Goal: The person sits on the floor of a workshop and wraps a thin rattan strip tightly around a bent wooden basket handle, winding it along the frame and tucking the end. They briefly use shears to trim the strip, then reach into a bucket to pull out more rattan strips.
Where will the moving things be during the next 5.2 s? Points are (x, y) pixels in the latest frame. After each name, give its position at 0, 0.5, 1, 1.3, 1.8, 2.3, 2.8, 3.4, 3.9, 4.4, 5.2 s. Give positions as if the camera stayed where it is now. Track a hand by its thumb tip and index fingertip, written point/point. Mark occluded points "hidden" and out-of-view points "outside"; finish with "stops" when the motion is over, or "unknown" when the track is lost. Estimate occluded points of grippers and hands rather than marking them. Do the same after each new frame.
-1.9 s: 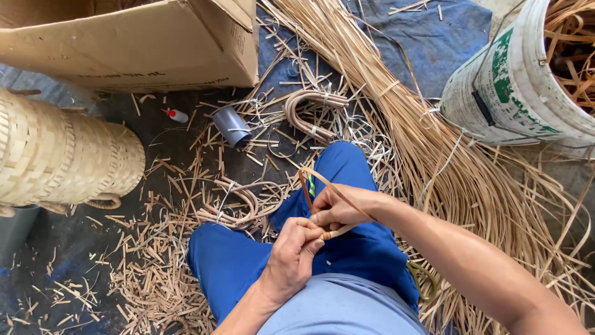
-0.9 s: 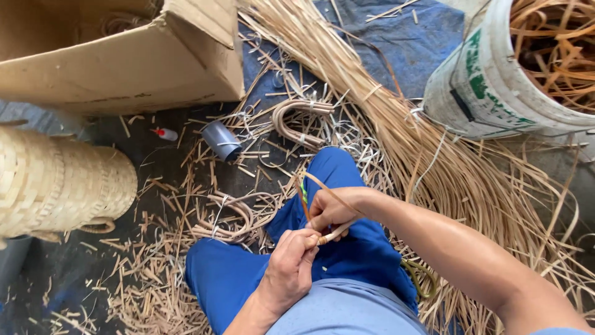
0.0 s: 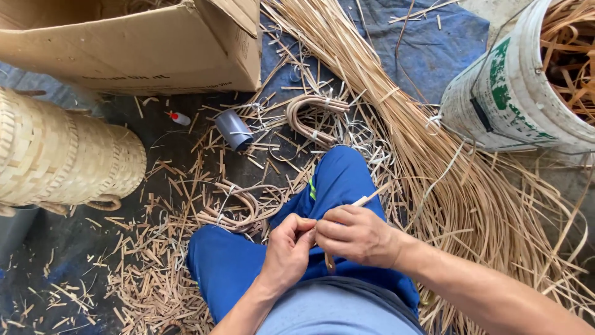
bent wooden basket handle: (318, 230) (323, 233) (321, 229) (318, 224) (315, 243) (336, 238) (324, 224) (325, 237) (324, 227) (330, 236) (329, 223)
thin rattan strip: (330, 261) (310, 174) (342, 175) (361, 293) (350, 251) (342, 202) (365, 215) (347, 245) (343, 274) (340, 223) (359, 207)
left hand: (315, 230)/(317, 228) (318, 238)/(315, 233) (313, 232)/(315, 225) (312, 231)/(315, 226) (329, 247)/(329, 245) (327, 244)/(331, 232) (320, 232)/(322, 226) (330, 243)/(334, 241) (321, 232)/(325, 225) (326, 242)/(320, 233) (323, 232)/(327, 223)
right hand: (326, 245)/(320, 236) (312, 214)/(318, 213) (342, 197)/(347, 200) (425, 162)/(440, 160) (323, 240)/(322, 232) (319, 223)/(328, 226) (397, 204)/(397, 196) (333, 236)/(328, 227) (330, 259)/(324, 250) (320, 218)/(325, 215) (390, 190)/(390, 199)

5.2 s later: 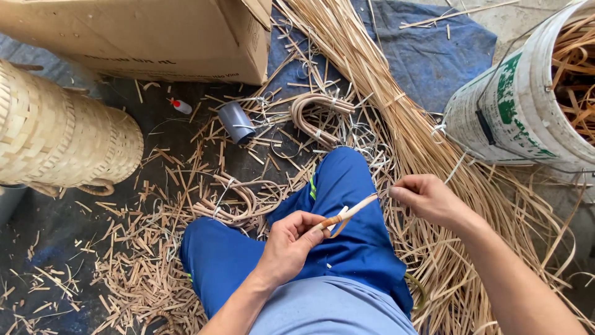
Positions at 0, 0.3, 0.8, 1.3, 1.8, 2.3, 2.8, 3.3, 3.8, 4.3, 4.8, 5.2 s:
bent wooden basket handle: (328, 222) (331, 224) (324, 236) (339, 232) (337, 222) (334, 216) (339, 233) (336, 220) (341, 219) (332, 230) (344, 231) (341, 221)
thin rattan strip: (358, 208) (361, 226) (370, 194) (356, 213) (365, 209) (353, 242) (359, 230) (368, 202) (365, 217) (333, 233) (368, 204) (384, 200)
left hand: (322, 231)/(327, 222) (323, 234)/(328, 225) (333, 240)/(335, 238) (327, 240)/(330, 227) (328, 232)/(333, 225) (324, 226)/(327, 219) (334, 240)/(328, 233) (325, 227)/(327, 224) (331, 232)/(333, 226) (332, 230)/(334, 228) (337, 239)/(341, 227) (328, 228)/(334, 222)
right hand: (390, 194)/(389, 203) (383, 202)/(381, 199) (340, 250)/(334, 243) (322, 219)/(334, 227) (394, 192)/(394, 195) (374, 232)/(369, 221) (334, 224)/(336, 216) (384, 184)/(384, 183) (391, 200)/(393, 200) (343, 253)/(334, 244) (333, 211)/(339, 221) (408, 170)/(397, 184)

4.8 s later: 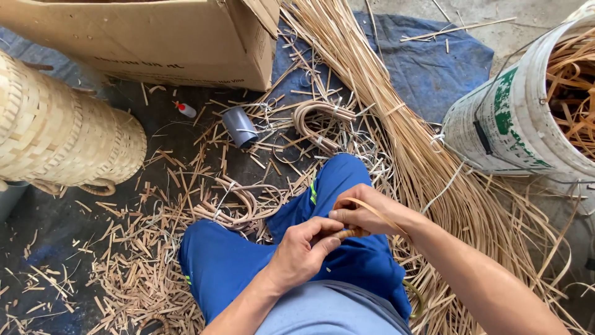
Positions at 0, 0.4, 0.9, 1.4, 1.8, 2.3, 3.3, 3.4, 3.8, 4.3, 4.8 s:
bent wooden basket handle: (343, 234) (340, 223) (342, 224) (339, 217) (340, 226) (349, 232) (347, 223) (344, 218) (338, 218) (351, 231) (343, 219)
thin rattan strip: (367, 207) (383, 205) (354, 227) (362, 236) (362, 276) (370, 210) (371, 210) (357, 225) (342, 230) (404, 217) (363, 229)
left hand: (336, 240)/(340, 229) (327, 230)/(333, 225) (332, 232)/(337, 227) (327, 228)/(332, 222) (341, 234)/(344, 230) (338, 237)/(342, 221) (335, 232)/(340, 225) (331, 227)/(334, 222) (333, 222)/(335, 218) (342, 237)/(339, 227) (331, 228)/(333, 223)
right hand: (333, 214)/(338, 224) (406, 176)/(396, 190) (403, 210)/(412, 211) (383, 218)/(382, 207) (348, 251)/(337, 240) (338, 213)/(342, 223) (388, 195)/(392, 194) (383, 214)/(384, 213) (350, 243)/(338, 226) (341, 212)/(344, 217) (404, 185)/(387, 195)

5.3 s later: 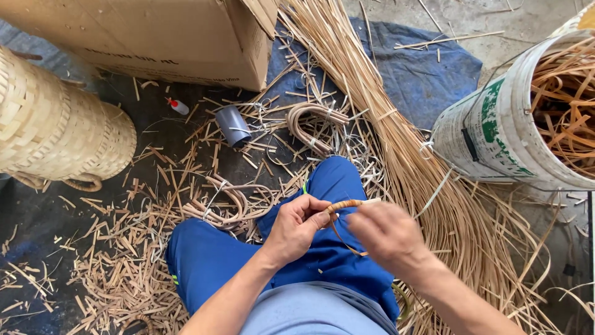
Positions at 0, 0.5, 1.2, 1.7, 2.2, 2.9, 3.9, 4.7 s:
bent wooden basket handle: (340, 205) (335, 217) (348, 221) (351, 218) (332, 205) (351, 216) (246, 193) (244, 214)
thin rattan strip: (345, 244) (355, 256) (382, 201) (364, 218) (370, 234) (362, 219) (326, 213) (292, 208)
left hand: (327, 214)/(330, 209) (339, 231)/(341, 225) (337, 227)/(342, 217) (339, 229)/(340, 222) (320, 219)/(321, 212) (336, 261)/(352, 234) (246, 212)/(244, 201) (238, 229)/(237, 220)
right hand: (356, 221)/(360, 215) (341, 227)/(338, 219) (352, 200)/(357, 214) (389, 208)/(382, 197) (451, 217)/(462, 220) (341, 249)/(345, 252) (400, 222)/(404, 198) (313, 184)/(317, 151)

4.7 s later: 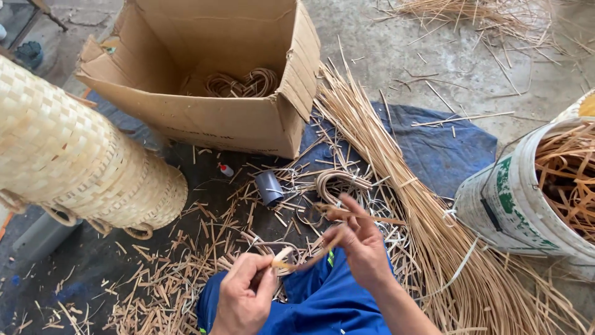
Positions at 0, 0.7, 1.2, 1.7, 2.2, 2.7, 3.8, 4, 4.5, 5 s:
bent wooden basket handle: (279, 257) (267, 242) (295, 265) (320, 252) (333, 271) (318, 276) (306, 249) (303, 246) (319, 269) (311, 253)
thin rattan strip: (321, 254) (327, 297) (344, 241) (352, 270) (331, 283) (319, 287) (306, 282) (308, 273) (310, 251) (307, 272)
left hand: (273, 271)/(273, 262) (270, 273)/(273, 259) (286, 276)/(288, 267) (314, 273)/(314, 262) (324, 289)/(323, 276) (298, 280)/(306, 274) (289, 261)/(292, 249) (285, 257)/(289, 247) (309, 275)/(308, 267) (296, 263)/(300, 252)
right hand: (340, 232)/(343, 203) (394, 312)/(387, 308) (401, 223)/(399, 225) (392, 257)/(397, 223) (341, 293)/(337, 294) (327, 292)/(322, 292) (320, 309)/(312, 313) (324, 292)/(319, 300) (315, 234)/(313, 233) (316, 299)/(318, 284)

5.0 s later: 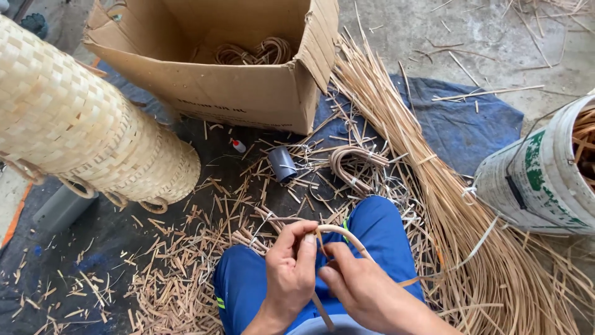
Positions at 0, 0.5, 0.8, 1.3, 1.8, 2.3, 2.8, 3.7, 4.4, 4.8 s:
bent wooden basket handle: (326, 228) (326, 241) (322, 243) (326, 239) (321, 215) (310, 216) (313, 220) (328, 221) (333, 240) (327, 223)
thin rattan strip: (322, 247) (325, 228) (327, 248) (326, 233) (331, 245) (317, 245) (315, 246) (322, 236) (330, 227) (328, 233)
left hand: (312, 237)/(316, 227) (315, 247)/(322, 241) (316, 247)/(316, 242) (314, 243)/(321, 237) (309, 217)/(312, 209) (292, 222)/(298, 215) (295, 226)/(302, 219) (312, 229)/(318, 219) (321, 240)/(326, 240) (313, 226)/(315, 221)
right hand: (330, 273)/(332, 259) (330, 224)/(331, 227) (337, 261)/(344, 257) (334, 243)/(327, 235) (343, 273)/(350, 266) (326, 273)/(313, 271) (320, 276)/(322, 273) (325, 258)/(316, 246) (334, 219)/(333, 214) (342, 258)/(336, 243)

